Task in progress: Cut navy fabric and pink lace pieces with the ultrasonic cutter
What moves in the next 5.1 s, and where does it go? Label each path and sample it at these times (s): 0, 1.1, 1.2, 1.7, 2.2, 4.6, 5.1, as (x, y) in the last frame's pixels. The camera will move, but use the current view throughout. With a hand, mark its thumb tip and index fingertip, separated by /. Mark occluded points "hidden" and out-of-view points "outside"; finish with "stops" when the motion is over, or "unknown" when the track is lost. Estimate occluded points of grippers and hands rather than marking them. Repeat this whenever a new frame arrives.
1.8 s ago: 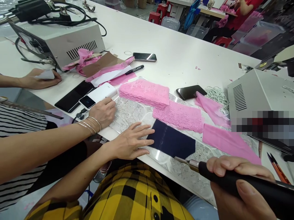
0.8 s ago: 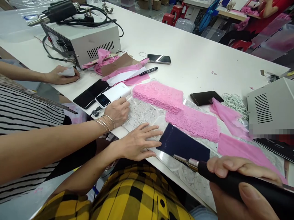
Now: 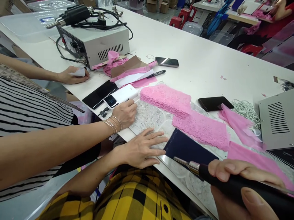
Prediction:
black handheld ultrasonic cutter: (246, 189) (235, 179) (235, 179) (240, 176) (246, 177) outside hidden
left hand: (160, 162)/(164, 154) (157, 161)/(160, 156) (157, 161)/(160, 156) (157, 161)/(163, 154) (157, 161)/(162, 154) (188, 133)/(190, 131) (188, 127)/(186, 130)
right hand: (244, 186)/(245, 178) (217, 168)/(219, 163) (216, 169)/(218, 164) (220, 163)/(224, 158) (220, 162)/(224, 156) unknown

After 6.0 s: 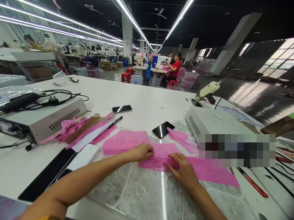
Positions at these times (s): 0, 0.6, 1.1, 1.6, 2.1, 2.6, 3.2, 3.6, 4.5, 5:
pink lace piece: (158, 155) (164, 159) (164, 159) (152, 204) (152, 209) (155, 201) stops
pink lace piece: hidden hidden hidden (165, 163) (164, 160) (157, 159) (158, 161) (179, 152) outside outside
left hand: (150, 155)/(152, 159) (154, 164)/(153, 160) (150, 159)/(150, 161) (134, 197)/(137, 199) (134, 189)/(136, 187) (144, 166)/(143, 167) (148, 168)/(146, 169) (178, 162)/(175, 162) outside outside/(174, 199)
right hand: (167, 162)/(167, 156) (174, 159)/(170, 156) (176, 155)/(172, 153) (170, 207)/(166, 207) (153, 170)/(152, 168) (151, 164)/(154, 168) (159, 153)/(162, 157) (192, 144)/(189, 145) outside outside

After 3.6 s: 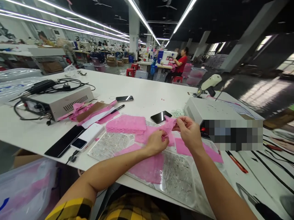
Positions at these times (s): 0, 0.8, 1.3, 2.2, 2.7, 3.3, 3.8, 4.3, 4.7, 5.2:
pink lace piece: (168, 128) (195, 183) (190, 183) (192, 199) stops
plain pink mesh piece: (202, 150) (202, 150) (202, 150) (190, 146) (193, 146) (197, 146) (194, 179) (196, 180) (196, 181) (193, 174)
left hand: (168, 138)/(166, 139) (172, 183)/(175, 182) (153, 177)/(161, 165) (181, 151)/(180, 150) (181, 147)/(179, 149) (183, 143)/(184, 144) (177, 185)/(173, 190) (173, 184)/(174, 190) (175, 183)/(174, 190) (175, 176)/(178, 182)
right hand: (177, 118)/(177, 121) (228, 196)/(223, 188) (208, 190)/(205, 184) (198, 149)/(196, 149) (201, 149)/(197, 149) (211, 156)/(205, 153) (216, 201)/(208, 195) (217, 200)/(210, 197) (217, 203)/(210, 197) (212, 190)/(204, 186)

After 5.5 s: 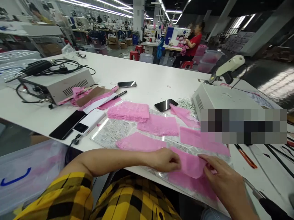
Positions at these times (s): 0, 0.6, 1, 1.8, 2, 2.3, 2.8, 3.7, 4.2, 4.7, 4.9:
black handheld ultrasonic cutter: (273, 210) (273, 210) (273, 210) (273, 210) (273, 210) (273, 210) (273, 210) outside outside outside outside
plain pink mesh piece: (189, 164) (150, 153) (150, 153) (144, 152) (148, 153) (148, 146) stops
left hand: (177, 168)/(179, 171) (145, 141)/(145, 145) (138, 143)/(142, 143) (126, 148)/(124, 148) (139, 157)/(145, 152) (145, 161)/(156, 154) (177, 174)/(192, 171) (204, 186)/(217, 186) (204, 183)/(216, 183) stops
right hand: (207, 162)/(200, 156) (168, 144)/(168, 143) (163, 145)/(165, 146) (165, 147)/(162, 148) (166, 146)/(163, 147) (204, 160)/(200, 158) (252, 204)/(244, 197) outside outside outside outside

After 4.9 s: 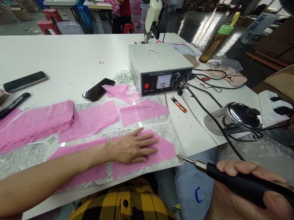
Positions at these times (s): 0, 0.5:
black handheld ultrasonic cutter: (243, 185) (233, 178)
right hand: (263, 186)/(255, 178) (249, 181)/(247, 173)

